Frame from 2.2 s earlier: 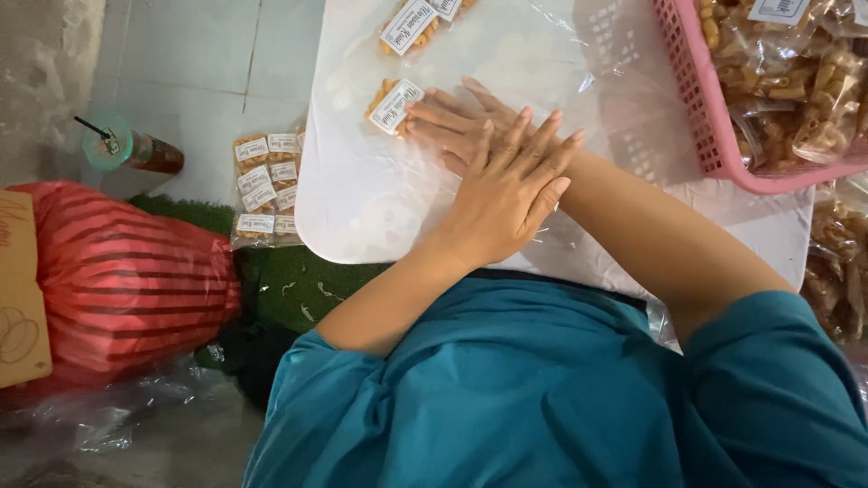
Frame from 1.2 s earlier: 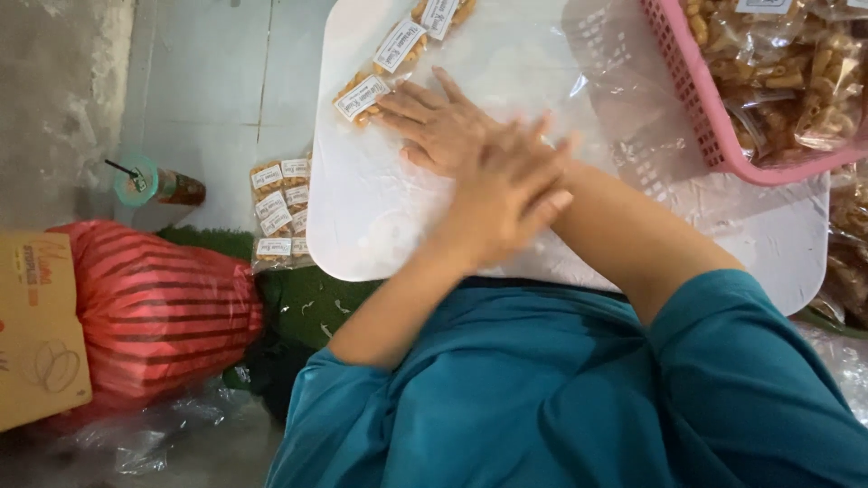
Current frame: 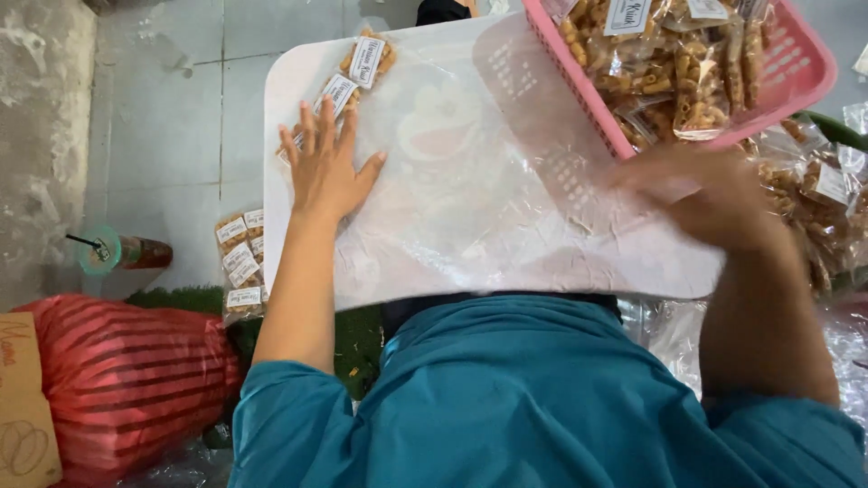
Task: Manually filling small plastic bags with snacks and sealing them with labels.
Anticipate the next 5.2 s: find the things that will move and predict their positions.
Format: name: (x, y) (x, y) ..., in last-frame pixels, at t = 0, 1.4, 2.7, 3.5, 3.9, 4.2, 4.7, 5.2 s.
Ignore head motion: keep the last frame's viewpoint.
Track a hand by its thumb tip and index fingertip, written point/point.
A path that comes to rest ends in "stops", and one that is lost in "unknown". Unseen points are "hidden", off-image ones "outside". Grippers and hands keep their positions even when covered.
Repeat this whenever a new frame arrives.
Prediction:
small labeled snack packet: hidden (503, 136) (498, 173) (494, 177) (493, 173) (503, 155) stops
left hand: (383, 156)/(352, 109) (479, 145)/(497, 144) (488, 162)/(486, 155) (491, 164)/(485, 158) (483, 157)/(478, 153) (499, 169)/(486, 150) (498, 169)/(484, 148) (492, 162)/(481, 141)
right hand: (632, 186)/(621, 183) (493, 192)/(485, 189) (502, 171)/(509, 156) (498, 169)/(501, 159) (499, 185)/(509, 165) (499, 171)/(514, 153) (499, 171)/(512, 149) (496, 182)/(505, 148)

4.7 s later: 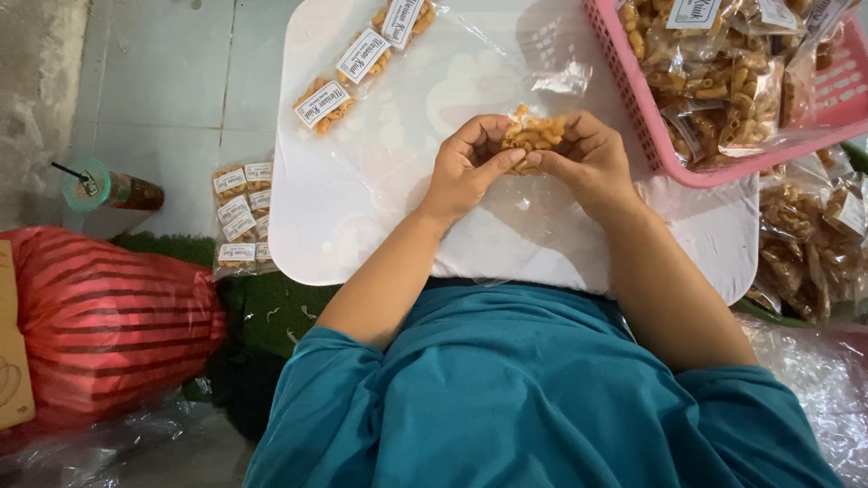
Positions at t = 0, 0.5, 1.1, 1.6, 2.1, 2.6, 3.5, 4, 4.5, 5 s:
small labeled snack packet: (532, 138) (532, 134) (519, 149) (515, 162) (517, 169) (520, 171) (500, 179) (495, 179) (527, 132) (522, 129)
left hand: (526, 155)/(515, 129) (522, 146)/(512, 121) (516, 141)/(509, 118) (512, 137)/(515, 132) (503, 128)/(517, 132) (522, 152)/(521, 135) (499, 150)/(504, 132) (492, 149)/(494, 137) (489, 135)/(491, 137) (501, 144)/(487, 125)
right hand: (525, 157)/(541, 135) (519, 167)/(534, 132) (513, 164)/(532, 157) (532, 147)/(526, 139) (540, 143)/(532, 140) (540, 145)/(536, 135) (531, 161)/(508, 163) (510, 164)/(499, 164) (533, 144)/(551, 98) (528, 146)/(551, 95)

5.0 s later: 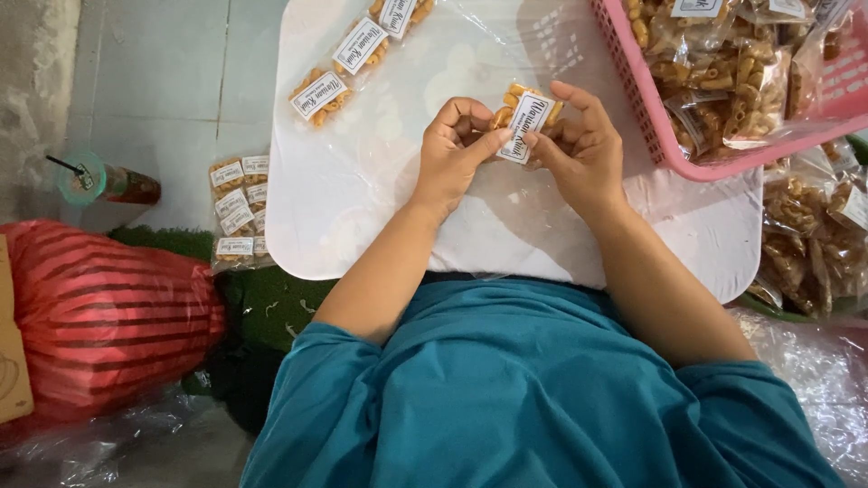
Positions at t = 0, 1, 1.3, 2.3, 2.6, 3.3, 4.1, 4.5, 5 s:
small labeled snack packet: (525, 123) (532, 118) (589, 137) (588, 184) (578, 167) (552, 133) (473, 76) (439, 47) (446, 29)
left hand: (503, 139)/(489, 118) (480, 115)/(488, 93) (538, 188)/(541, 159) (535, 168)/(549, 142) (536, 166)/(552, 137) (539, 164)/(556, 130) (548, 160)/(564, 119) (549, 162)/(566, 120) (453, 64)/(445, 17)
right hand: (531, 141)/(555, 88) (538, 140)/(527, 138) (587, 172)/(576, 168) (596, 194)/(586, 202) (584, 180)/(572, 185) (551, 157)/(551, 160) (508, 162)/(505, 132) (471, 129)/(465, 91) (438, 116)/(442, 64)

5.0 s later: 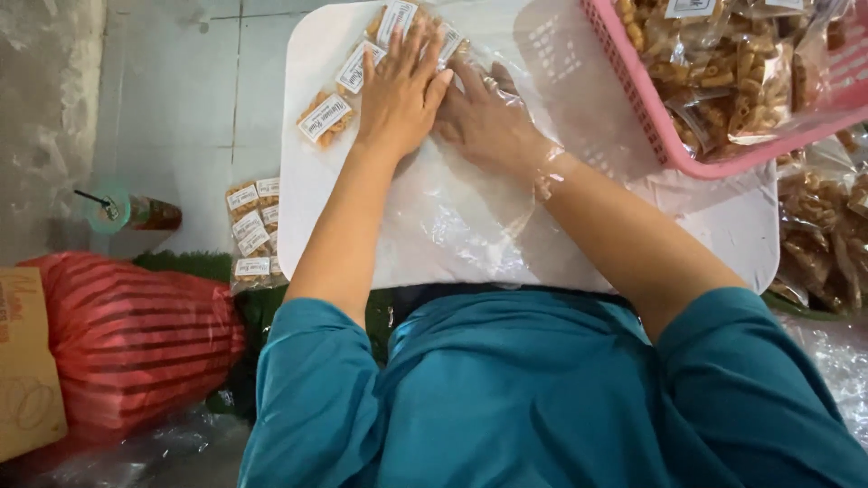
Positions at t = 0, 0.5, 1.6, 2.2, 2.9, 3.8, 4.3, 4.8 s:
small labeled snack packet: hidden hidden (810, 38) (607, 64) (524, 103) (512, 126) (531, 132) (527, 144)
left hand: (449, 76)/(439, 32) (459, 94)/(446, 45) (517, 129)/(497, 66) (557, 139)/(534, 63) (512, 144)/(516, 96) (514, 127)/(514, 130) (528, 137)/(515, 122) (525, 135)/(514, 132)
right hand: (437, 128)/(438, 77) (465, 147)/(459, 99) (810, 58)/outside (605, 74)/(595, 49) (532, 122)/(536, 86) (551, 149)/(551, 92) (541, 130)/(551, 115) (538, 136)/(541, 113)

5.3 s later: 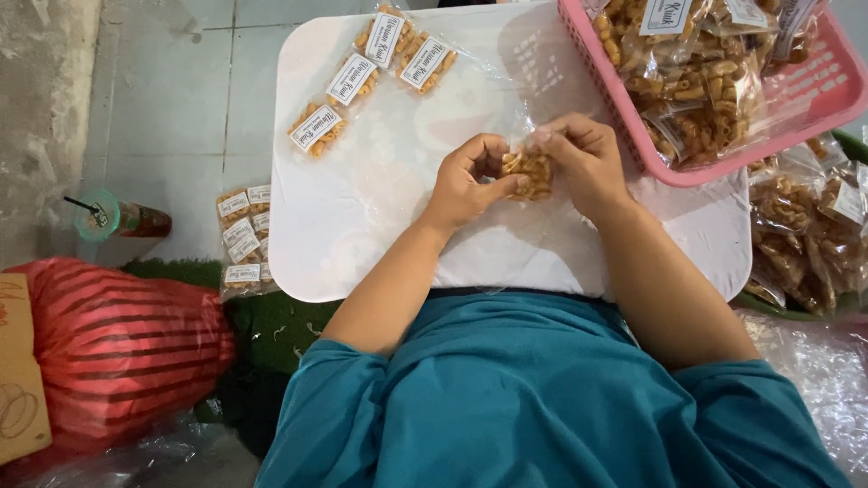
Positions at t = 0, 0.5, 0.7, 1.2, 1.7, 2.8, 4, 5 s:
small labeled snack packet: (526, 172) (533, 184) (521, 164) (519, 157) (507, 149) (509, 152) (511, 158) (540, 170)
left hand: (532, 184)/(513, 155) (519, 175)/(525, 138) (514, 172)/(505, 126) (510, 171)/(501, 135) (496, 150)/(491, 110) (493, 134)/(491, 123) (499, 138)/(498, 130) (500, 157)/(532, 153)
right hand: (537, 137)/(537, 143) (567, 136)/(534, 150) (572, 133)/(538, 137) (568, 130)/(535, 119) (545, 146)/(525, 109) (512, 174)/(523, 130) (522, 151)/(514, 140) (547, 145)/(533, 141)

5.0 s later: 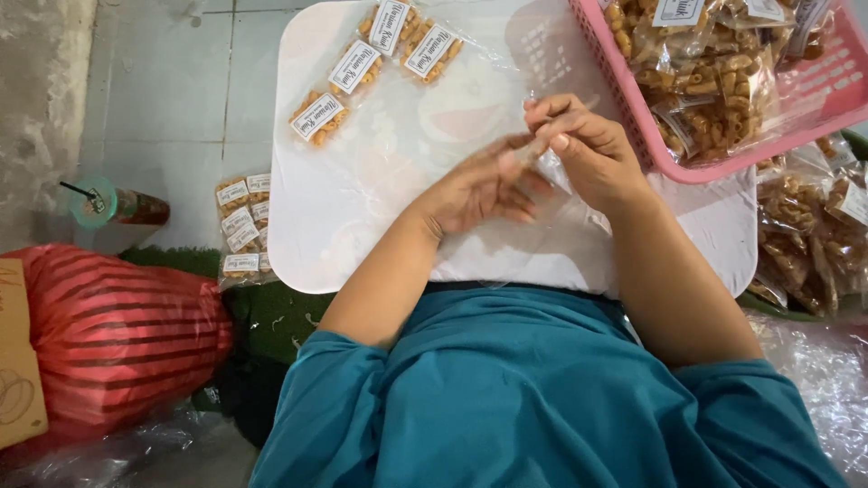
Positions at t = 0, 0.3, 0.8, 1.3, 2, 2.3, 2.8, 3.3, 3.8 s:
small labeled snack packet: (545, 165) (510, 137) (511, 131) (507, 144) (534, 145) (520, 136) (522, 168) (512, 161) (497, 156)
left hand: (504, 152)/(536, 148) (508, 157)/(497, 93) (516, 149)/(500, 119) (499, 141)/(500, 95) (530, 161)/(523, 142) (512, 140)/(506, 122) (519, 148)/(516, 138) (501, 138)/(504, 130) (487, 128)/(491, 120)
right hand: (553, 140)/(539, 136) (562, 164)/(545, 101) (538, 137)/(536, 126) (545, 202)/(522, 103) (548, 123)/(555, 116) (528, 151)/(539, 115) (531, 146)/(531, 122) (516, 155)/(508, 146) (493, 195)/(494, 150)

